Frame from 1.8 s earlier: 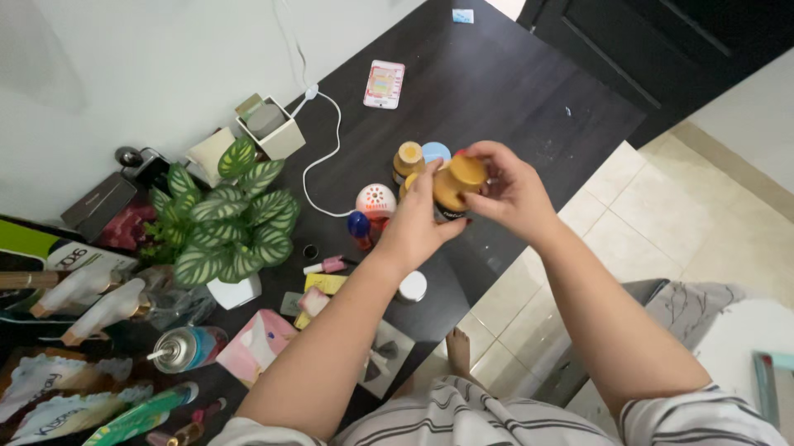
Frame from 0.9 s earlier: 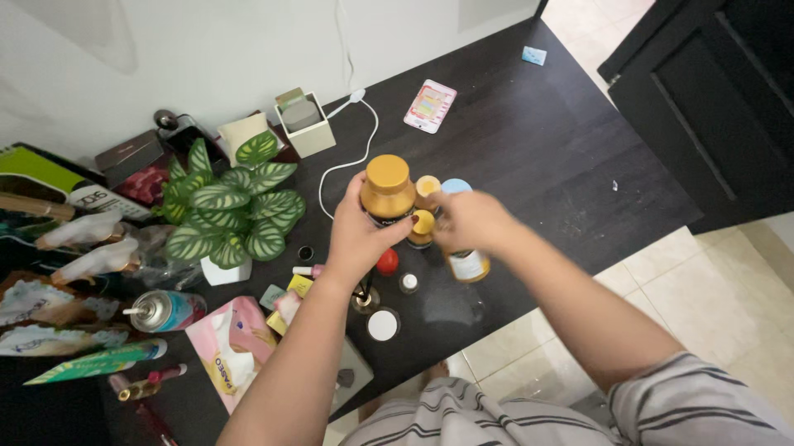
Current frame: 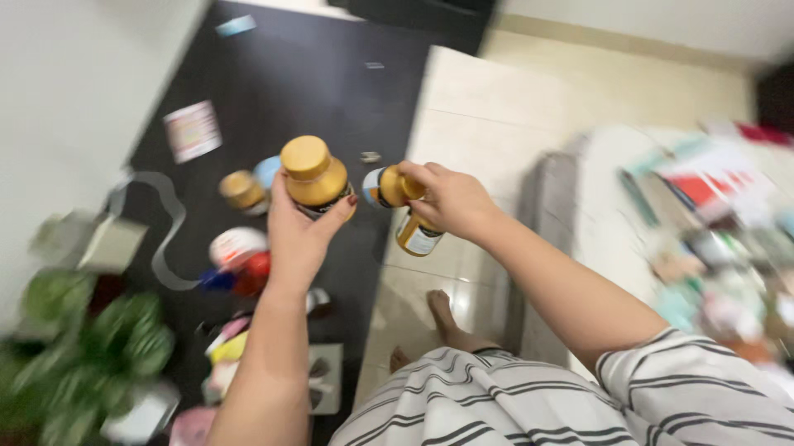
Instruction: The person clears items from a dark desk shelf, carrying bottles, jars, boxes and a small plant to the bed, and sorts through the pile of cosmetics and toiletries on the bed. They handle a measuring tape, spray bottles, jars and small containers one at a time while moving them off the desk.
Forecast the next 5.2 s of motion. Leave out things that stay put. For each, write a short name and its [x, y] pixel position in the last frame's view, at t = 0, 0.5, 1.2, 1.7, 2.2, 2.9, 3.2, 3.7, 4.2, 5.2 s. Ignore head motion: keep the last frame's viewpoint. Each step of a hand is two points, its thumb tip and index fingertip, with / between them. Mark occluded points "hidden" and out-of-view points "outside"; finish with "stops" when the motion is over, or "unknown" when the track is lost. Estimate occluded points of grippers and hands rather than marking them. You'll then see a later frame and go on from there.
large gold supplement bottle: [316, 180] [606, 264] outside outside outside stops
gold bottle with blue label: [388, 187] [677, 384] outside outside stops
gold bottle with white label: [419, 232] [636, 429] outside outside hidden hidden hidden hidden hidden hidden
gold bottle with plastic-sealed cap: [243, 192] [243, 192] [243, 192] [243, 192] [243, 192] [243, 192] [243, 192] [244, 180] [226, 174] [321, 132]
round jar with light blue lid: [268, 172] [268, 172] [268, 172] [268, 172] [268, 172] [268, 172] [268, 172] [272, 175] [275, 178] [385, 134]
small jar with red lid: [303, 155] [303, 155] [303, 155] [303, 155] [303, 155] [303, 155] [303, 155] [303, 155] [303, 155] [372, 135]
left hand: [353, 200]/[309, 163] [607, 296]/[600, 245] outside outside [674, 354]/[689, 342] [315, 192]/[305, 179] [252, 205]/[220, 182] [273, 197]/[214, 176] [259, 182]/[209, 173] [347, 154]/[307, 119]
right hand: [412, 202]/[402, 167] [666, 411]/[690, 382] outside outside [691, 424]/[689, 409] [394, 218]/[382, 202] [305, 192]/[269, 165] [260, 180]/[230, 170] [290, 186]/[258, 174] [394, 153]/[374, 130]

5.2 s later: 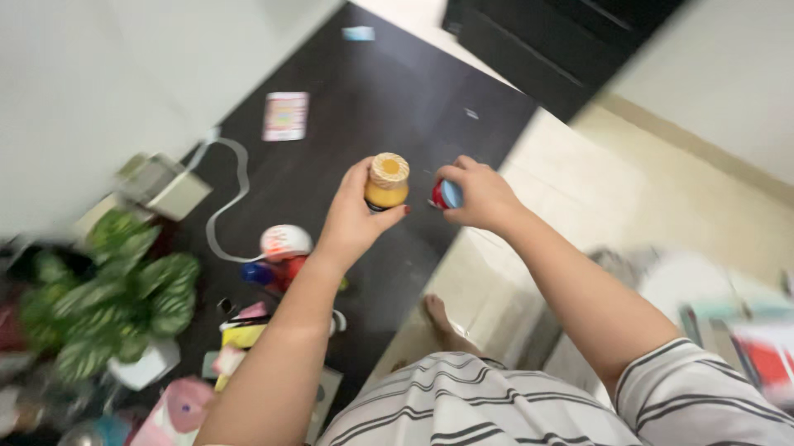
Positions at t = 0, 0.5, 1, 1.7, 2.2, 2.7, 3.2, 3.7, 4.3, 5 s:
gold bottle with plastic-sealed cap: [387, 182] [726, 445] outside outside outside stops
round jar with light blue lid: [450, 193] outside outside outside outside stops
small jar with red lid: [438, 196] outside outside outside outside stops
small yellow-green bottle with white cap: [333, 281] [333, 281] [333, 281] [333, 281] [333, 281] [333, 281] [333, 281] [352, 254] [344, 228] [584, 355]
small clear pill bottle: [385, 208] [385, 208] [385, 208] [385, 208] [385, 208] [385, 208] [385, 208] [385, 208] [388, 209] [618, 389]
left hand: [405, 208]/[378, 160] [662, 435]/[692, 380] outside outside outside [540, 415]/[551, 408] [295, 310]/[295, 292] [336, 281]/[313, 245] [363, 242]/[343, 225] [571, 363]/[581, 334]
right hand: [453, 216]/[441, 185] outside outside outside outside outside/[570, 435] [401, 303]/[394, 274] [359, 260]/[350, 238] [389, 221]/[380, 194] [608, 396]/[638, 377]

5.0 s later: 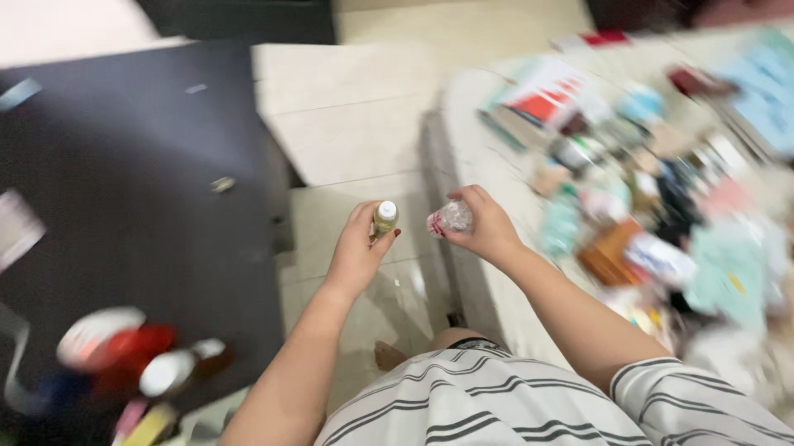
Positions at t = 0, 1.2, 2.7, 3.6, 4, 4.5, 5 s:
small yellow-green bottle with white cap: [385, 219] outside hidden hidden hidden hidden hidden
small clear pill bottle: [450, 219] outside hidden hidden hidden hidden hidden
amber bottle with white cap: [180, 368] hidden [177, 348] [163, 390] [144, 407] [141, 406] [143, 415]
orange-red bottle with red cap: [136, 348] [136, 348] [136, 348] [146, 321] [61, 325] [73, 353] [73, 359]
left hand: [395, 232]/[384, 204] outside/[638, 444] [178, 424]/[162, 408] [225, 365]/[175, 373] [212, 370]/[162, 385] [211, 370]/[159, 383] [213, 375]/[165, 388]
right hand: [448, 231]/[453, 199] outside [202, 346]/[185, 305] [160, 331]/[126, 318] [94, 330]/[29, 353] [111, 350]/[72, 372] [114, 361]/[87, 381]

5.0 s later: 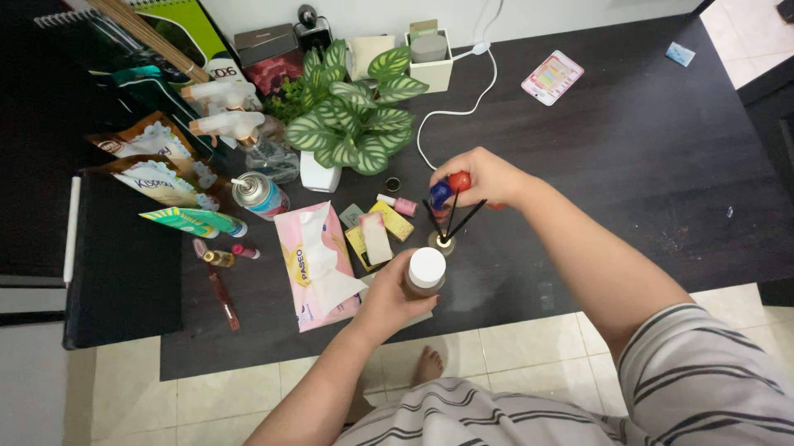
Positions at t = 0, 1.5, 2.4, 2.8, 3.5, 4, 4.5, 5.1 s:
amber bottle with white cap: [424, 274] outside outside outside outside outside hidden hidden
orange-red bottle with red cap: [460, 182] outside outside outside outside outside hidden hidden
orange spray bottle with blue cap: [440, 199] outside outside outside outside outside hidden hidden
grey gift box with bow: [380, 301] [380, 301] [380, 301] [380, 301] [380, 301] [380, 301] [380, 301] [417, 333]
left hand: [439, 301]/[427, 256] outside outside outside outside outside [398, 316]/[406, 309] [414, 316]/[395, 293]
right hand: [452, 207]/[436, 189] outside outside outside outside outside [430, 337]/[469, 315] [444, 327]/[458, 313]

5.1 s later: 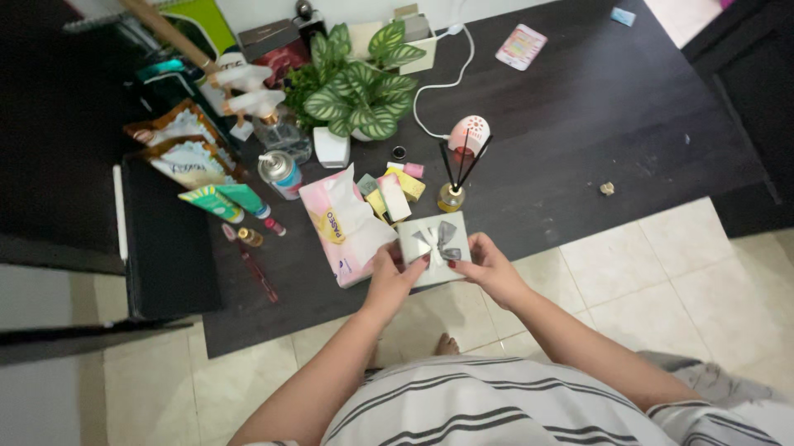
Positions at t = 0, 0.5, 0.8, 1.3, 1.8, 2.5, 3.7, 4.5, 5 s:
grey gift box with bow: [435, 249] [378, 278] [373, 279] [367, 272] [364, 275] [375, 273] [448, 299] outside outside
pastel pink and teal block: [393, 197] [386, 188] [383, 193] [394, 187] [410, 179] [395, 204] [492, 303] outside outside
small plain yellow box: [407, 185] [407, 185] [407, 185] [406, 183] [406, 182] [391, 204] hidden outside outside
left hand: [423, 259]/[402, 245] [372, 287]/[352, 270] [366, 288]/[349, 270] [362, 280]/[346, 259] [359, 286]/[344, 265] [369, 283]/[357, 258] [431, 297]/[435, 270] outside outside
right hand: [454, 263]/[464, 250] [382, 217]/[398, 174] [387, 217]/[399, 171] [395, 200]/[405, 174] [417, 197]/[417, 167] [402, 232]/[408, 199] [475, 303]/[490, 297] outside outside

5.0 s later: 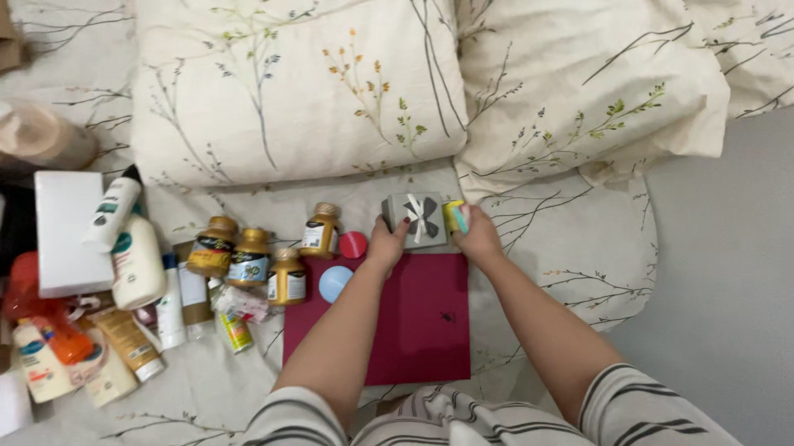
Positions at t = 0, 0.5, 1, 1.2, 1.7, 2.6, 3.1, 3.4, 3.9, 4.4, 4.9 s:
grey gift box with bow: [417, 219] [401, 212] stops
flat yellow box with black panel: outside outside outside outside outside outside outside outside outside outside [129, 435]
pink nail polish bottle: outside outside outside outside outside outside outside outside outside outside [221, 367]
tiny round black jar: outside outside outside outside outside outside outside outside outside outside [187, 379]
left hand: [405, 215]/[385, 211] [325, 265]/[312, 246] outside outside outside outside outside outside outside outside outside
right hand: [451, 229]/[463, 203] [424, 220]/[437, 183] outside outside outside outside outside outside outside outside [190, 368]/[181, 364]

